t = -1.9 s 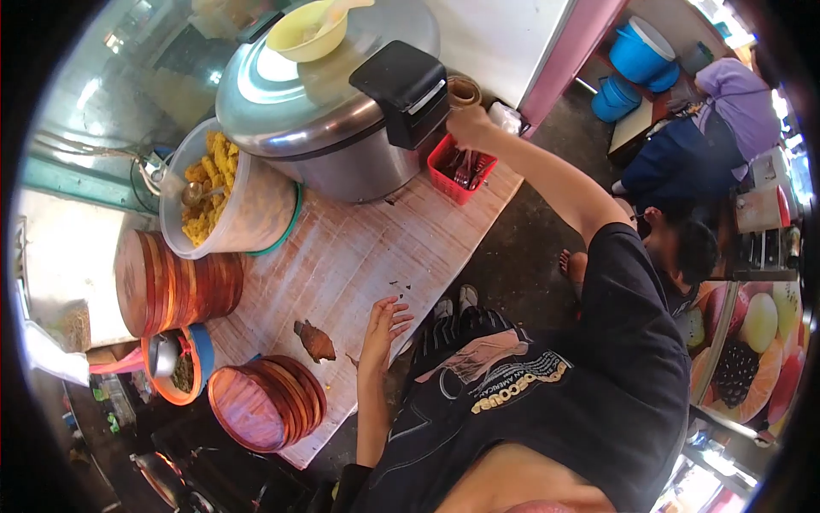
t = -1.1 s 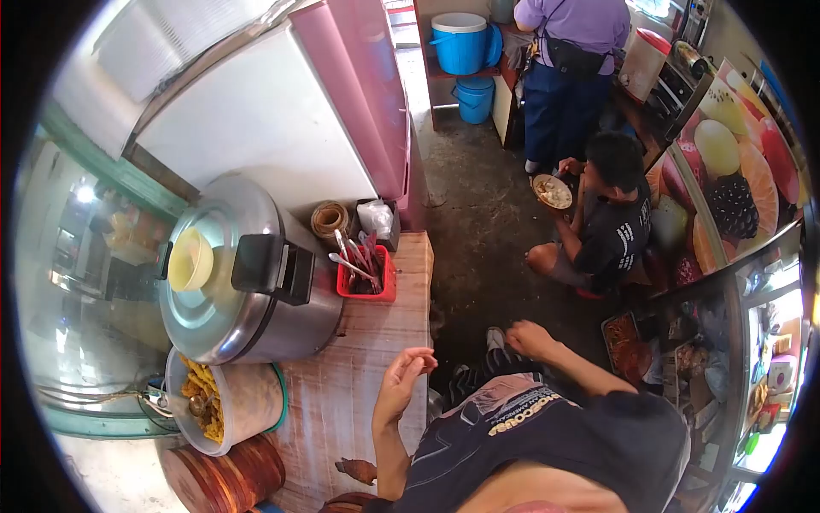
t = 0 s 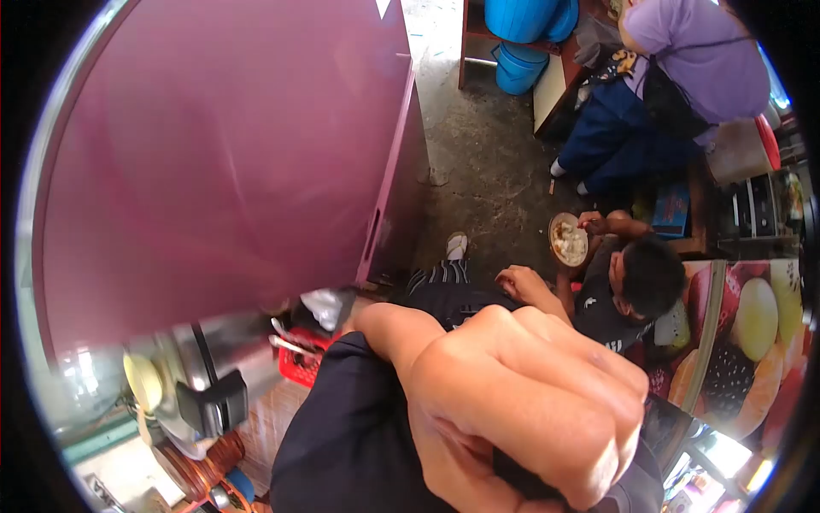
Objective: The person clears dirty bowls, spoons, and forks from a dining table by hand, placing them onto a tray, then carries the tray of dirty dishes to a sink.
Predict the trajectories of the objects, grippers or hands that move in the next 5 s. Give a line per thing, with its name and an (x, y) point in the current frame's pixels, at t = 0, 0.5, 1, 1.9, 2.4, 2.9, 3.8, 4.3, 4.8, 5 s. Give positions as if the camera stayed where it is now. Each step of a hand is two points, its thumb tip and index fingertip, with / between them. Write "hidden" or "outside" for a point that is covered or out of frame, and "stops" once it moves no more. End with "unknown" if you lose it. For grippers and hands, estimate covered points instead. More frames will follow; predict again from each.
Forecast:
left hand: (596, 501)/(569, 488) outside outside (357, 9)/(359, 10) outside outside outside outside outside outside
right hand: (505, 283)/(501, 281) (509, 122)/(506, 122) (498, 10)/(496, 12) outside outside outside outside outside outside outside

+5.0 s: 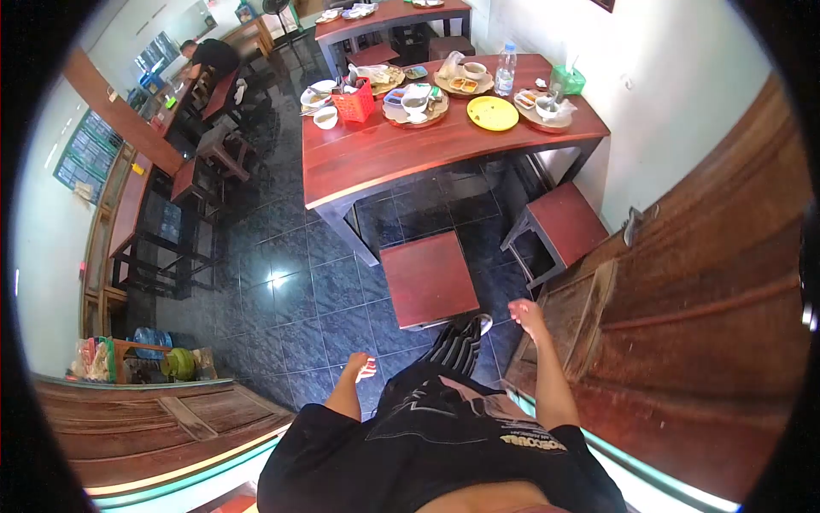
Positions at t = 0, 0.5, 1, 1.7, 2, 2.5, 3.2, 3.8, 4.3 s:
white soup bowl: (414, 105) (414, 105) (414, 105) (414, 102) (414, 111) (387, 110) (398, 113) (397, 114) (419, 96)
white soup bowl: (475, 71) (475, 71) (475, 71) (471, 74) (465, 70) (415, 104) (424, 102) (425, 105) hidden
metal spoon: hidden hidden hidden hidden (466, 74) (419, 109) (428, 100) (417, 87) (409, 88)
metal spoon: hidden hidden (420, 99) (421, 99) (420, 108) (393, 106) (402, 109) (403, 110) (427, 93)
left hand: (373, 356)/(376, 359) (417, 231)/(420, 233) (419, 136)/(421, 138) (409, 96)/(401, 90) (405, 106)/(400, 104) (381, 108)/(378, 106) (390, 111)/(388, 111) (391, 115)/(388, 114) (412, 95)/(406, 92)
right hand: (514, 308)/(509, 309) (542, 212)/(537, 213) (496, 103)/(494, 107) (475, 74)/(480, 78) (472, 68)/(474, 69) (425, 94)/(421, 96) (435, 95)/(441, 96) (427, 79)/(429, 78) (432, 77)/(429, 72)

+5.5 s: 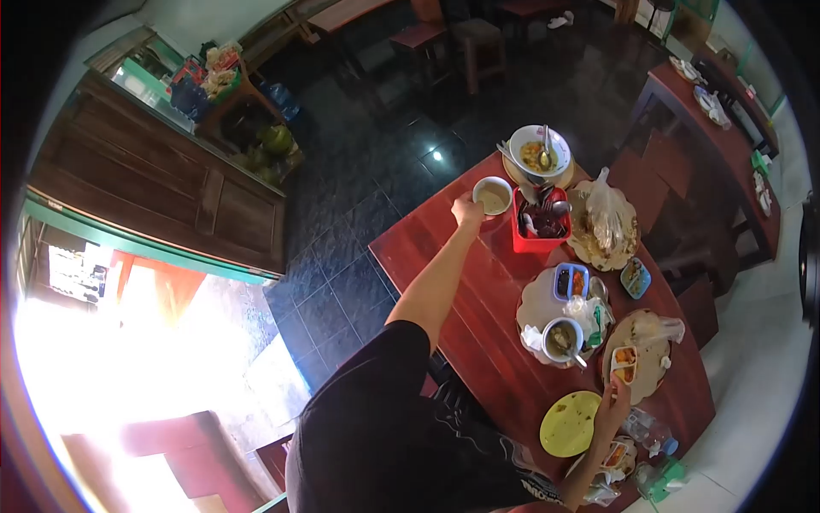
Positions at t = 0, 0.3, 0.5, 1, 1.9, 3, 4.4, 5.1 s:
white bowl of pale broth: (492, 196) (469, 232) (505, 300) (563, 338) (565, 340) (565, 340) (529, 360) (550, 365)
paper-lined wicker plate with napkins: (564, 315) (564, 315) (564, 315) (564, 315) (564, 315) (566, 317) (533, 328) (548, 337)
paper-lined wicker plate with plastic bag: (638, 357) (638, 357) (638, 357) (638, 357) (638, 357) (638, 357) (632, 356) (567, 362)
white divided sauce dish: (624, 366) (624, 366) (624, 366) (624, 366) (623, 364) (569, 283) hidden hidden
light blue divided sauce dish: (635, 278) (635, 278) (635, 278) (635, 278) (635, 278) (635, 278) (530, 293) (551, 296)
metal spoon: (571, 351) (571, 351) (571, 351) (597, 348) hidden hidden hidden hidden
left hand: (480, 202)/(479, 192) (453, 237)/(456, 228) (487, 301)/(494, 287) (548, 336)/(557, 320) (515, 308)/(511, 300) (526, 306)/(524, 302) (483, 332)/(489, 317) (503, 334)/(508, 323)
right hand: (612, 385)/(615, 376) (612, 387)/(615, 377) (601, 376)/(601, 369) (611, 367)/(614, 362) (644, 370)/(646, 366) (622, 277)/(617, 272) (664, 373)/(667, 371) (596, 353)/(599, 345)

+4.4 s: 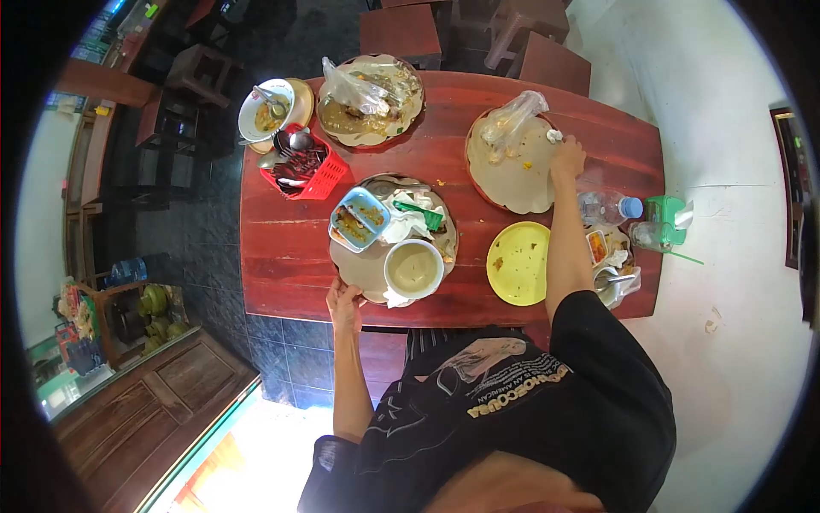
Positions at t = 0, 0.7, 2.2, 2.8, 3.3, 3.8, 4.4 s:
white bowl of pale broth: (414, 268) (433, 254) (433, 268) (428, 269) (434, 270) (449, 259) (433, 270)
white bowl with spoon: (606, 285) (606, 285) (606, 285) (602, 284) (572, 285) (384, 286) (379, 273)
paper-lined wicker plate with napkins: (392, 240) (411, 233) (416, 248) stops
paper-lined wicker plate with plastic bag: (515, 160) (458, 229) (459, 262) (461, 257) (470, 245) (473, 238) (469, 245)
light blue divided sauce dish: (360, 218) (380, 201) (383, 218) stops
left hand: (358, 287)/(352, 271) (372, 273)/(367, 260) (379, 283)/(383, 263) (378, 282)/(378, 267) (380, 282)/(383, 266) (357, 270)/(373, 256) (358, 269)/(374, 257)
right hand: (562, 145)/(565, 140) (471, 197)/(467, 188) (470, 216)/(465, 198) (609, 295)/(614, 299) (594, 288)/(597, 286) (393, 265)/(393, 257) (606, 247)/(608, 238)

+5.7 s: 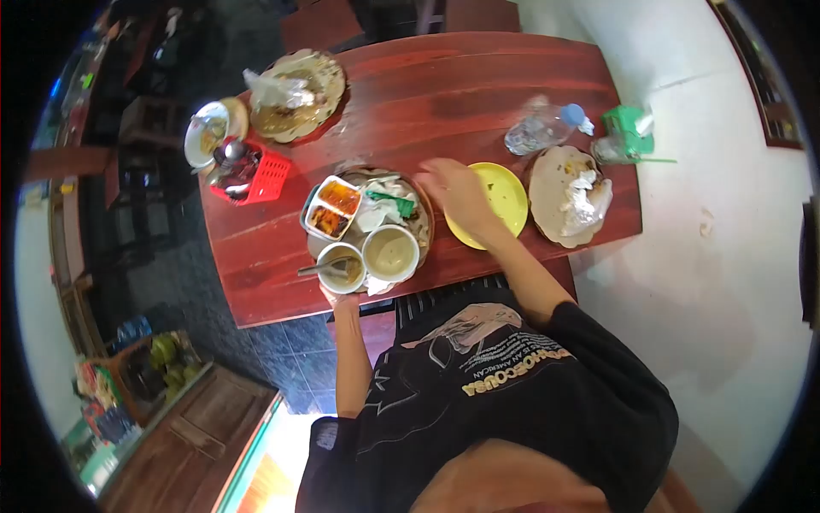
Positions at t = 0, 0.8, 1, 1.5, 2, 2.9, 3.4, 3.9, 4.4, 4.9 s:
white bowl of pale broth: (391, 253) (372, 271) (370, 280) (350, 302) (367, 269) (388, 251) (391, 254) (392, 254) (404, 252) (408, 250)
white bowl with spoon: (341, 267) (330, 287) (326, 299) (308, 331) (321, 300) (339, 275) (340, 274) (340, 273) (353, 279) (358, 279)
paper-lined wicker plate with napkins: (368, 232) (358, 244) (355, 252) (327, 270) (346, 245) (364, 232) (361, 234) (363, 234) (369, 236) (372, 238)
paper-lined wicker plate with plastic bag: (425, 221) (419, 238) (415, 241) (389, 242) hidden hidden hidden hidden hidden hidden
paper-lined wicker plate with tissues: (566, 196) (572, 222) (575, 237) (441, 207) (399, 205) (416, 207) (412, 203) (414, 207) (425, 208) (426, 205)
white divided dish with red sambal: (333, 208) (312, 224) (307, 236) (272, 268) (293, 239) (325, 214) (325, 218) (326, 214) (332, 221) (335, 223)
left hand: (318, 265)/(332, 251) (306, 285)/(321, 269) (302, 296)/(316, 280) (284, 334)/(292, 312) (297, 305)/(307, 283) (323, 274)/(332, 263) (326, 274)/(329, 264) (314, 277)/(327, 261) (317, 274)/(338, 261) (326, 276)/(344, 266)
right hand: (425, 174)/(430, 170) (593, 257)/(585, 258) (599, 275)/(590, 277) (503, 204)/(506, 206) (403, 187)/(416, 187) (403, 184)/(397, 169) (398, 188)/(388, 169) (399, 185)/(390, 170) (453, 211)/(455, 193) (488, 255)/(485, 247)

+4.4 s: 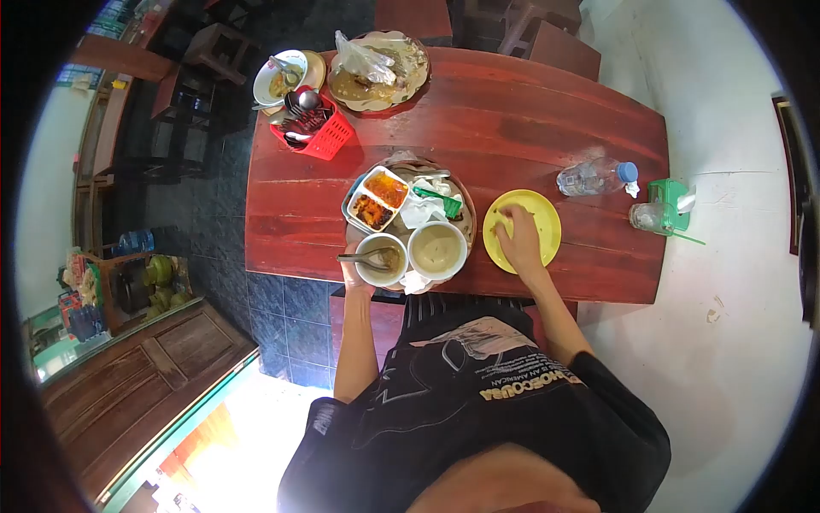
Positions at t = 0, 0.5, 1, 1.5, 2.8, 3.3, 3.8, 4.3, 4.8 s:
white bowl with spoon: (381, 259) (386, 260) (402, 259) hidden hidden hidden hidden hidden hidden
paper-lined wicker plate with napkins: (409, 224) (412, 227) (439, 269) (447, 226) (469, 215) (464, 221) (459, 223) (447, 233) (407, 266)
paper-lined wicker plate with tissues: (469, 215) (471, 213) (487, 211) (502, 209) (526, 215) (520, 227) (518, 227) (505, 218) (448, 220)
white divided dish with red sambal: (378, 199) (380, 202) (385, 201) (402, 189) (418, 177) (410, 182) (405, 186) (381, 210) (347, 271)
yellow plastic plate: (521, 231) (532, 220) (451, 215) (471, 234) (460, 226) (453, 230) (450, 232) (435, 247) (406, 287)
clear water bottle with blue cap: (596, 177) (596, 177) (596, 177) (596, 177) (596, 177) (648, 220) (679, 234) (669, 229) (669, 229)
left hand: (348, 243)/(371, 238) (356, 248)/(376, 244) (374, 241)/(389, 244) (385, 239)/(407, 231) (398, 231)/(421, 223) (394, 237)/(420, 227) (392, 240)/(415, 228) (380, 262)/(397, 243) (360, 319)/(358, 292)
right hand: (496, 226)/(503, 210) (518, 276)/(518, 267) (508, 256)/(504, 243) (519, 254)/(524, 236) (595, 216)/(612, 203) (643, 227)/(666, 219) (684, 250)/(695, 230) (665, 269)/(672, 273) (642, 241)/(643, 237)

